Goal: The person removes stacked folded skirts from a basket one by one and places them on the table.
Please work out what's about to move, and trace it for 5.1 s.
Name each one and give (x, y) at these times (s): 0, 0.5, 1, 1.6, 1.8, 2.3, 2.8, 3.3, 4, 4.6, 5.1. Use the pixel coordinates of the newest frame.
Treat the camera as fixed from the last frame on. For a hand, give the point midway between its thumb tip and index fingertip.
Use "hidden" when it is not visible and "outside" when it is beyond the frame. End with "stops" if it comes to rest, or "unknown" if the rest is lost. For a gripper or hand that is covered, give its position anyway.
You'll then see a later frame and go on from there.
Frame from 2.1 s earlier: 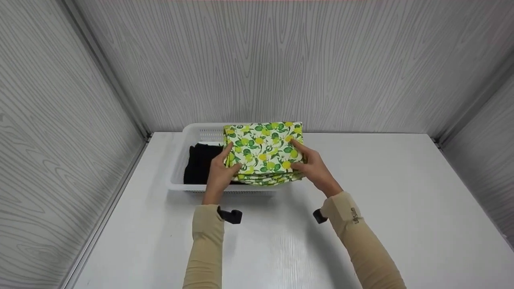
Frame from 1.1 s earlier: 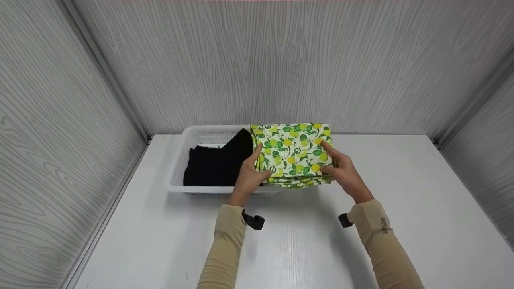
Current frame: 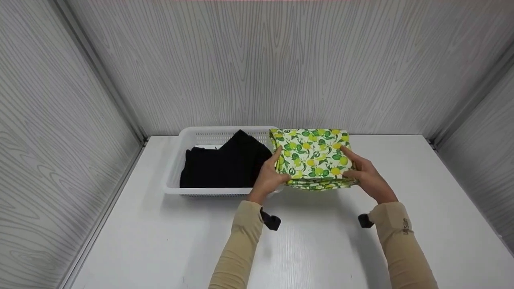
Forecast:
green and yellow lemon-print skirt: (313, 158) (321, 157) (328, 157) (325, 163) (326, 164) (327, 166) stops
left hand: (282, 157) (290, 156) (298, 156) (300, 164) (301, 165) (301, 167) (299, 177) (302, 188) (256, 170) (228, 166) (214, 165)
right hand: (338, 155) (345, 156) (350, 157) (350, 162) (350, 162) (360, 163) (368, 167) (348, 163) (325, 152) (301, 146) (283, 148)

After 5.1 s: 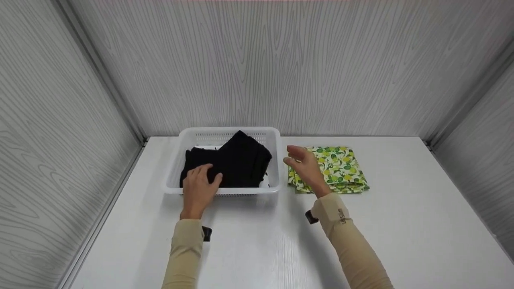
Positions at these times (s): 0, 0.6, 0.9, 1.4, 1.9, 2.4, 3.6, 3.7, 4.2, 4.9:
left hand: (214, 166) (208, 163) (205, 162) (200, 161) (199, 163) (198, 163) (198, 165) (199, 164) (202, 163) (198, 156)
right hand: (282, 149) (264, 151) (257, 155) (250, 158) (247, 160) (248, 161) (248, 162) (246, 162) (242, 165) (245, 158)

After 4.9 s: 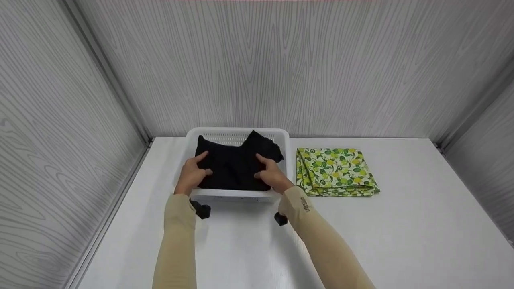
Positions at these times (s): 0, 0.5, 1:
black skirt: (235, 165) (240, 160) (249, 156)
left hand: (205, 157) (209, 152) (217, 150)
right hand: (253, 159) (259, 150) (270, 147)

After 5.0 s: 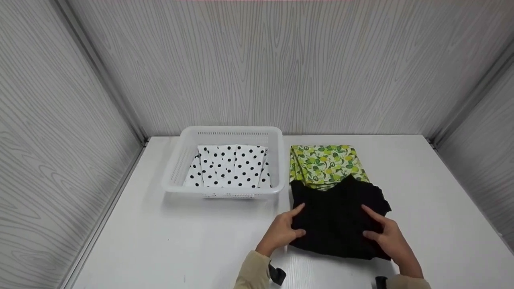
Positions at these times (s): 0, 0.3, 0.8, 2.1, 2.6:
left hand: (301, 213) (299, 214) (297, 216) (284, 222) (251, 191)
right hand: (358, 215) (360, 219) (359, 222) (366, 195) (313, 170)

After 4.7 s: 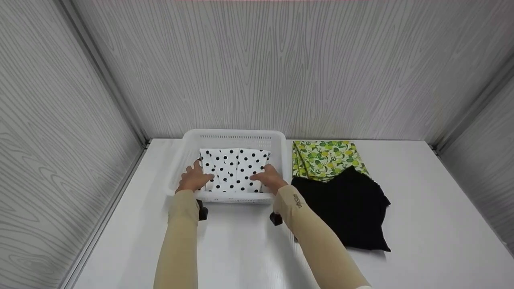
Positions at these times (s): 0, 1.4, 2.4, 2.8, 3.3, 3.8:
white skirt with black polka dots: (233, 170) (235, 171) (238, 158) (248, 154) (261, 155) (270, 154)
left hand: (201, 164) (208, 174) (205, 154) (214, 151) (228, 150) (237, 150)
right hand: (254, 168) (250, 172) (259, 153) (271, 150) (285, 151) (295, 151)

